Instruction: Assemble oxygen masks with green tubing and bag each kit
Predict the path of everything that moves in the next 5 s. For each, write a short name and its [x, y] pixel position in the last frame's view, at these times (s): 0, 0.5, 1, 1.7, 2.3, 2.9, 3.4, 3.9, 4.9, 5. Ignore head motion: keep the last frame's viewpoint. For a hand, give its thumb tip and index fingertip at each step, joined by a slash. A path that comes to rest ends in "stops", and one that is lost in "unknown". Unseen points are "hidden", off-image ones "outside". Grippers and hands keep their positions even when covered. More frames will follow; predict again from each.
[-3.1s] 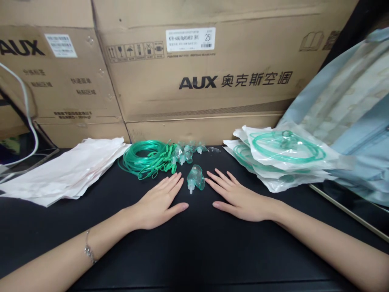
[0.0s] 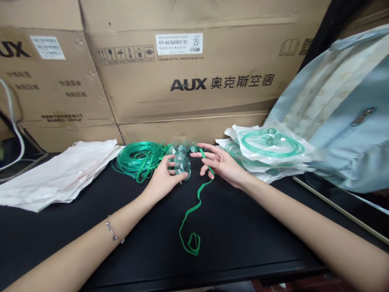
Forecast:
green elastic strap: [193, 208] [193, 216] [195, 213] [194, 223] [197, 222] [197, 223] [195, 227] [196, 228] [189, 224] [190, 225]
left hand: [189, 174]/[178, 158] [190, 172]/[177, 154] [191, 174]/[178, 154] [192, 177]/[179, 154] [195, 181]/[183, 159] [195, 180]/[182, 159] [196, 182]/[185, 160] [196, 179]/[187, 163] [191, 175]/[183, 160] [189, 174]/[182, 159]
right hand: [201, 159]/[196, 147] [198, 159]/[194, 154] [202, 161]/[200, 159] [196, 163]/[197, 162] [195, 166]/[196, 167] [195, 165]/[197, 167] [192, 170]/[196, 164] [197, 169]/[194, 167] [200, 164]/[203, 166] [199, 165]/[200, 166]

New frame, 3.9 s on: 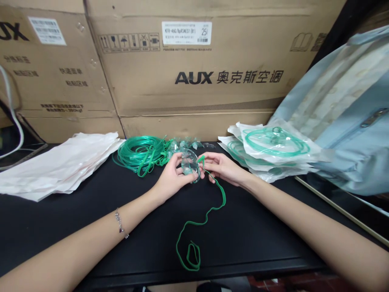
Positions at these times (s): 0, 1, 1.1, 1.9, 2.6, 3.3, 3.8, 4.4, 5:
clear green oxygen mask: [189, 164] [184, 161] [182, 162] [195, 161] [203, 158] [206, 162] [211, 165] [199, 159] [197, 160]
green elastic strap: [198, 223] [191, 219] [191, 220] [200, 221] [189, 177] [194, 176] [187, 175] [183, 171] [179, 169]
left hand: [199, 175]/[190, 159] [194, 171]/[186, 156] [192, 170]/[185, 155] [197, 172]/[188, 147] [182, 177]/[182, 180] [194, 190]/[195, 184] [194, 167]/[193, 168] [189, 158]/[187, 159] [188, 162]/[185, 159]
right hand: [200, 165]/[197, 163] [203, 160]/[206, 162] [202, 161]/[203, 162] [199, 158]/[192, 154] [205, 154]/[200, 146] [205, 154]/[200, 152] [206, 150]/[205, 153] [201, 158]/[194, 145] [197, 162]/[196, 145]

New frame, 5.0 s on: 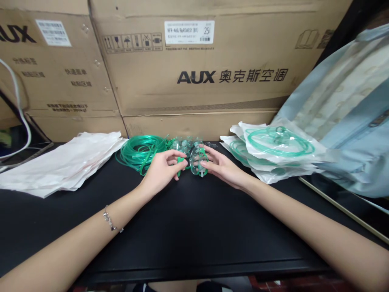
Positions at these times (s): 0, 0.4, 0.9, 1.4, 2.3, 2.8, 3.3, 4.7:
clear green oxygen mask: [199, 160] [198, 159] [196, 160] [195, 163] [197, 165] [199, 164] [200, 169] [204, 165]
green elastic strap: [181, 168] [183, 167] [187, 167] [188, 171] [183, 177] [181, 181] [188, 198] [197, 191]
left hand: [189, 162]/[187, 158] [183, 154]/[184, 153] [186, 161]/[186, 166] [185, 166]/[185, 172] [189, 165]/[190, 165] [188, 165]/[187, 169] [181, 161]/[181, 165] [183, 162]/[184, 163]
right hand: [199, 161]/[197, 145] [200, 162]/[197, 144] [199, 166]/[195, 145] [197, 172]/[193, 148] [201, 172]/[192, 148] [202, 171]/[194, 149] [205, 174]/[192, 154] [210, 170]/[198, 155]

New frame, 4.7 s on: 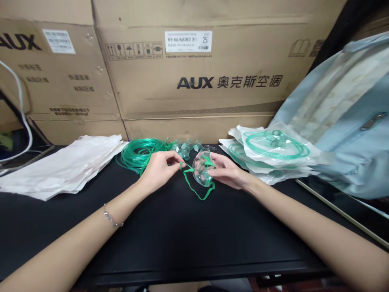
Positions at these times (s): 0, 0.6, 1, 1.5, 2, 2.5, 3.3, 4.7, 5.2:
clear green oxygen mask: [204, 168] [203, 165] [201, 163] [206, 159] [207, 158] [197, 165] [166, 149] [181, 178] [185, 171]
green elastic strap: [197, 193] [186, 180] [193, 174] [196, 168] [195, 175] [185, 175] [197, 170] [202, 174] [210, 166]
left hand: [182, 164]/[183, 166] [183, 165]/[179, 165] [195, 170]/[190, 169] [193, 171]/[189, 177] [193, 170]/[189, 177] [196, 169]/[192, 166] [162, 149]/[159, 150] [184, 190]/[186, 166] [180, 195]/[180, 172]
right hand: [209, 173]/[197, 158] [208, 168]/[198, 152] [204, 168]/[197, 149] [204, 163]/[201, 149] [205, 160]/[203, 148] [199, 168]/[190, 150] [202, 170]/[201, 172] [209, 162]/[202, 164] [214, 202]/[199, 187]

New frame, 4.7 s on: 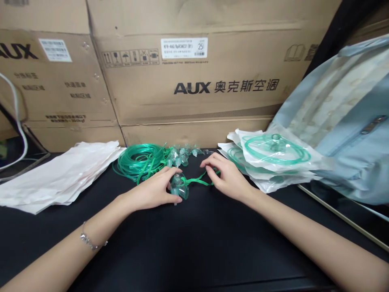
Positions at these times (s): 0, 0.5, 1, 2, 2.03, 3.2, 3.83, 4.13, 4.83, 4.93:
clear green oxygen mask: [179, 187] [183, 179] stops
green elastic strap: [201, 180] [209, 172] stops
coiled green tubing: hidden hidden hidden hidden hidden hidden hidden [139, 153] [139, 140] [138, 130]
left hand: [182, 199]/[184, 173] [178, 204]/[178, 180] [175, 215]/[178, 187] unknown
right hand: [208, 169]/[201, 171] [213, 212]/[198, 195] [214, 218]/[197, 195] unknown

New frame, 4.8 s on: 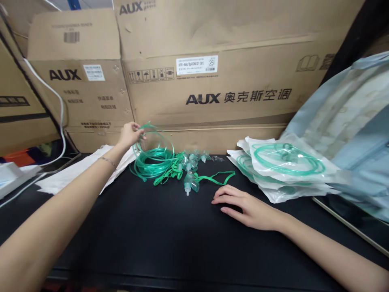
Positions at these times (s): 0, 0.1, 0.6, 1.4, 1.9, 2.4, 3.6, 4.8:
clear green oxygen mask: [191, 182] [191, 182] [191, 182] [190, 179] [182, 168] [181, 163] [179, 168] [180, 182]
green elastic strap: [217, 178] [217, 178] [217, 178] [217, 178] [204, 170] [188, 172] [175, 164] [175, 173]
coiled green tubing: [153, 144] [153, 137] [194, 140] [225, 217] [226, 224] [228, 225] [234, 214] [238, 214]
left hand: [145, 131]/[143, 129] [144, 120]/[141, 118] [166, 112]/[168, 113] [196, 176]/[187, 174] [192, 170]/[184, 166] [180, 157]/[178, 157] [184, 163]/[182, 162] [191, 178]/[185, 180]
right hand: [224, 209]/[212, 206] [224, 209]/[213, 206] [265, 139]/[236, 134] [230, 185]/[223, 178] [197, 189]/[205, 193] [194, 193]/[196, 193] [201, 173]/[200, 181] [198, 186]/[203, 196]

